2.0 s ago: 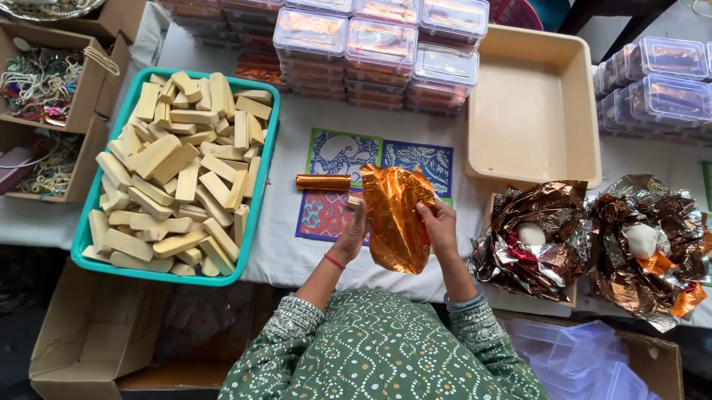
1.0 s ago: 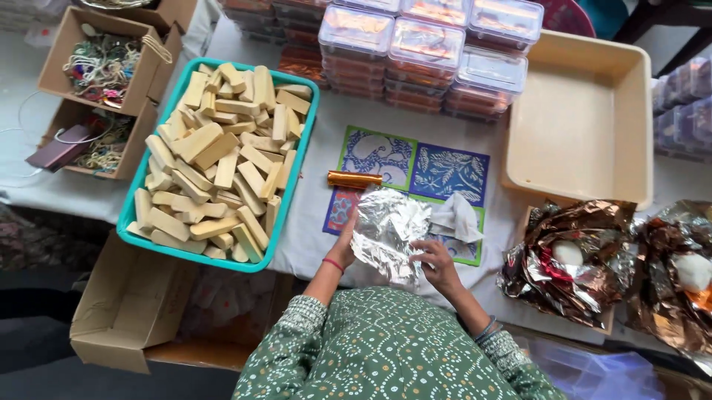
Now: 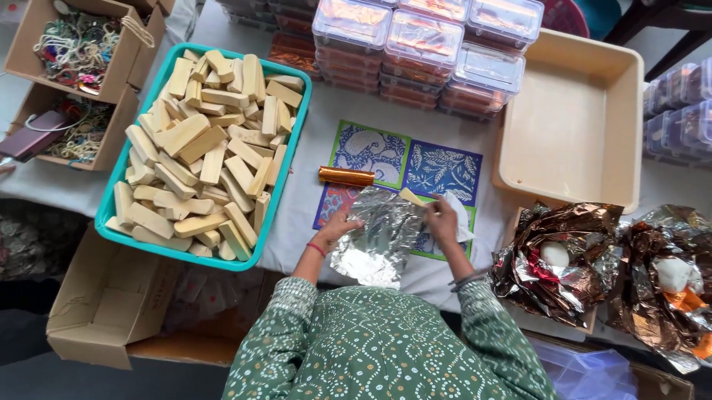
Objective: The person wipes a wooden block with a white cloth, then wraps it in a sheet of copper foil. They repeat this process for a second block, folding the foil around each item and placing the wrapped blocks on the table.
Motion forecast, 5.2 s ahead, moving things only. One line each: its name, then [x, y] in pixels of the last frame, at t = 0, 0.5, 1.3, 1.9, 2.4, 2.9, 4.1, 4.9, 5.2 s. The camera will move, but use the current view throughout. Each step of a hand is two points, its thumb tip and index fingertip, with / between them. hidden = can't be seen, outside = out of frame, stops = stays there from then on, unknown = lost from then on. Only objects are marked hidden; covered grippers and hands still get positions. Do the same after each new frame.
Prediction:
copper foil sheet with silver back: [376, 236] [391, 235] [391, 214] [410, 220] [406, 214] [410, 213] [408, 218] [410, 220] [413, 220]
pale wooden block: [414, 199] [425, 206] [423, 186] [413, 188] [418, 186] [419, 195] hidden hidden hidden
left hand: [363, 224]/[365, 220] [375, 220]/[379, 213] [372, 201]/[373, 194] [390, 200]/[389, 192] [402, 206]/[410, 189] [402, 210]/[413, 187] [406, 193]/[409, 189] [410, 205]/[412, 202] [408, 209]/[412, 198]
right hand: [426, 208]/[430, 195] [426, 220]/[427, 203] [417, 197]/[424, 184] [420, 196]/[418, 183] [418, 193]/[416, 179] [425, 189]/[428, 183] [425, 211]/[422, 195] [427, 212]/[425, 200] [435, 229]/[432, 211]

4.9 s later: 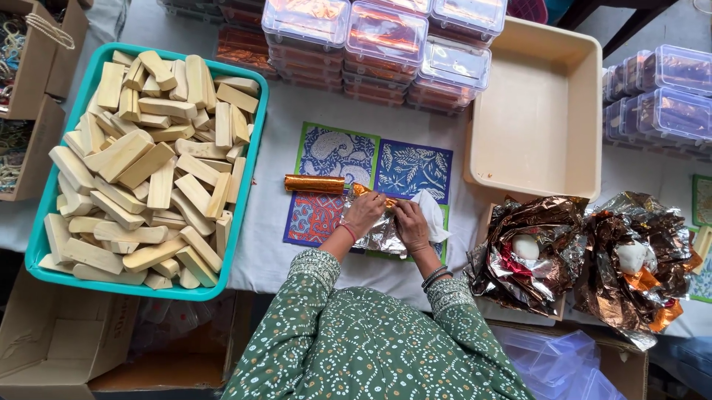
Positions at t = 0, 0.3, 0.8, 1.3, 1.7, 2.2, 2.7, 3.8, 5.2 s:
copper foil sheet with silver back: [379, 224] [383, 225] [385, 220] [384, 212] [380, 211] [386, 206] [376, 200] [373, 200] [382, 211]
left hand: [379, 208]/[380, 205] [377, 213]/[380, 202] [376, 217]/[379, 206] [383, 204]/[387, 199] [377, 193]/[379, 193] [379, 197]/[382, 193] [397, 235]/[399, 215] [383, 219]/[378, 199] [378, 204]/[383, 194]
right hand: [396, 217]/[394, 205] [405, 232]/[401, 214] [398, 195]/[398, 189] [392, 204]/[391, 198] [391, 203]/[392, 195] [393, 205]/[396, 193] [394, 202]/[394, 190] [390, 202]/[393, 190] [388, 204]/[389, 191]

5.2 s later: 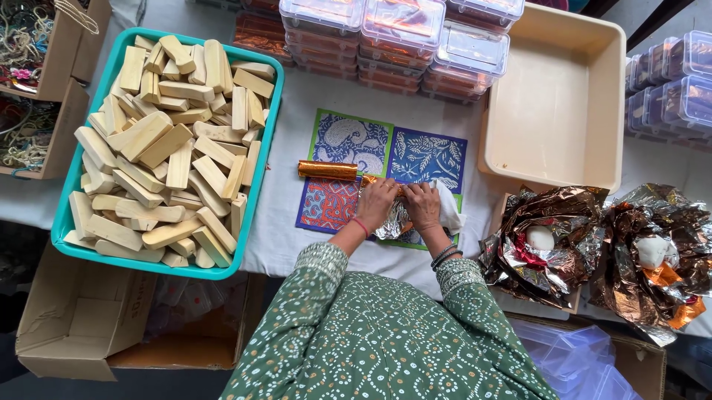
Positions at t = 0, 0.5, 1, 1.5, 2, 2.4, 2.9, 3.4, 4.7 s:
copper foil sheet with silver back: [395, 204] [397, 205] [391, 201] [383, 197] [381, 195] [380, 198] [382, 201] [383, 201] [400, 183]
left hand: [391, 197]/[396, 188] [387, 193]/[392, 182] [384, 203]/[393, 184] [405, 253]/[413, 232] [400, 256]/[410, 233] [399, 259]/[408, 234] [396, 264]/[406, 239] [364, 213]/[360, 204] [375, 181]/[396, 177]
right hand: [401, 198]/[402, 185] [406, 201]/[407, 190] [403, 197]/[409, 191] [400, 196]/[404, 186] [403, 198]/[405, 193] [400, 205]/[402, 195] [401, 206]/[404, 195] [402, 209]/[403, 198] [412, 197]/[418, 185]

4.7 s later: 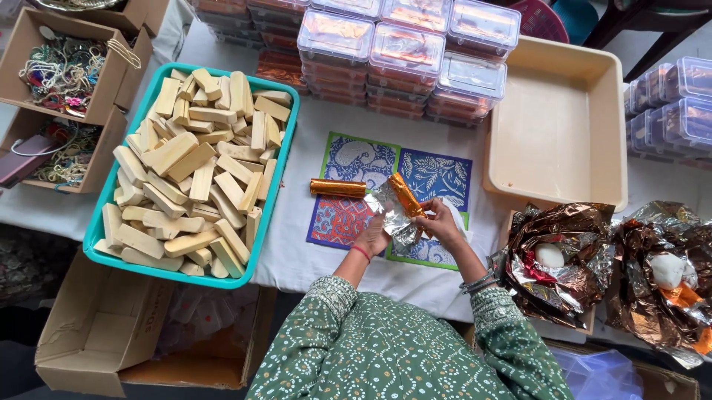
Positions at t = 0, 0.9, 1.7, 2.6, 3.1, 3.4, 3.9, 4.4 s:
copper foil sheet with silver back: [402, 203] [399, 205] [397, 196] [400, 203] [387, 193] [384, 198] [396, 200] [396, 204]
left hand: [378, 201]/[398, 198] [392, 190]/[392, 190] [391, 185]/[392, 181] [392, 189]/[395, 179] [377, 188]/[400, 187] [368, 187]/[398, 189] [387, 189]/[388, 175] [388, 196]/[385, 192]
right hand: [414, 217]/[419, 205] [416, 220]/[421, 205] [444, 203]/[444, 195] [445, 201]/[446, 189] [401, 211]/[402, 193] [399, 212]/[397, 196] [418, 202]/[415, 191] [403, 216]/[409, 202]

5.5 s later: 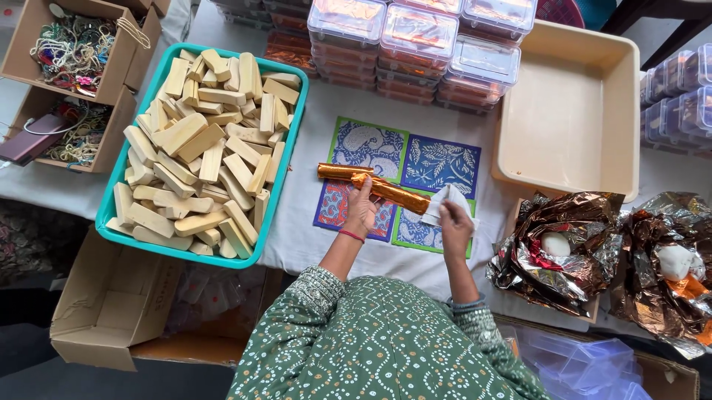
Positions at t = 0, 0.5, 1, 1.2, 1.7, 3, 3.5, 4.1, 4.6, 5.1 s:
copper foil sheet with silver back: [392, 193] [391, 194] [394, 198] [392, 199] [388, 198] [399, 202] [401, 204] [396, 209] [391, 212] [390, 210]
left hand: [369, 178]/[376, 177] [369, 181]/[374, 180] [372, 184]/[380, 183] [373, 186]/[380, 185] [368, 184]/[377, 185] [378, 189]/[377, 188] [376, 188]/[382, 190] [389, 206]/[384, 194] [371, 205]/[375, 205] [373, 207]/[378, 208]
right hand: [437, 209]/[440, 200] [417, 206]/[425, 190] [424, 209]/[420, 204] [424, 209]/[425, 207] [417, 214]/[420, 210] [428, 207]/[419, 204] [428, 208]/[419, 205] [423, 208]/[414, 205] [415, 211]/[406, 206] [413, 208]/[412, 204]

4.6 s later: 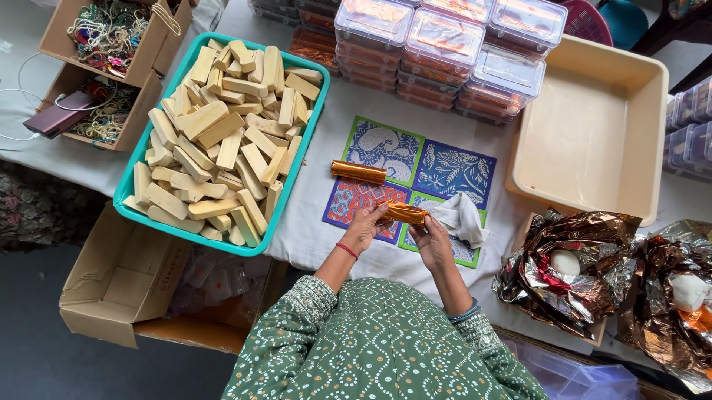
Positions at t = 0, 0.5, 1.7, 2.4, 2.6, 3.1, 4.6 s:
copper foil sheet with silver back: [405, 214] [404, 212] [369, 189] [370, 186] [372, 188] [371, 190] [377, 190]
left hand: [385, 206]/[389, 206] [388, 208]/[392, 209] [351, 184]/[351, 185] [351, 184]/[353, 178] [361, 189]/[352, 181] [356, 184]/[353, 184] [361, 193]/[362, 180]
right hand: [429, 216]/[421, 210] [427, 214]/[427, 209] [391, 186]/[389, 192] [390, 186]/[389, 188] [392, 187]/[390, 189] [390, 187]/[389, 188] [392, 200]/[398, 194]

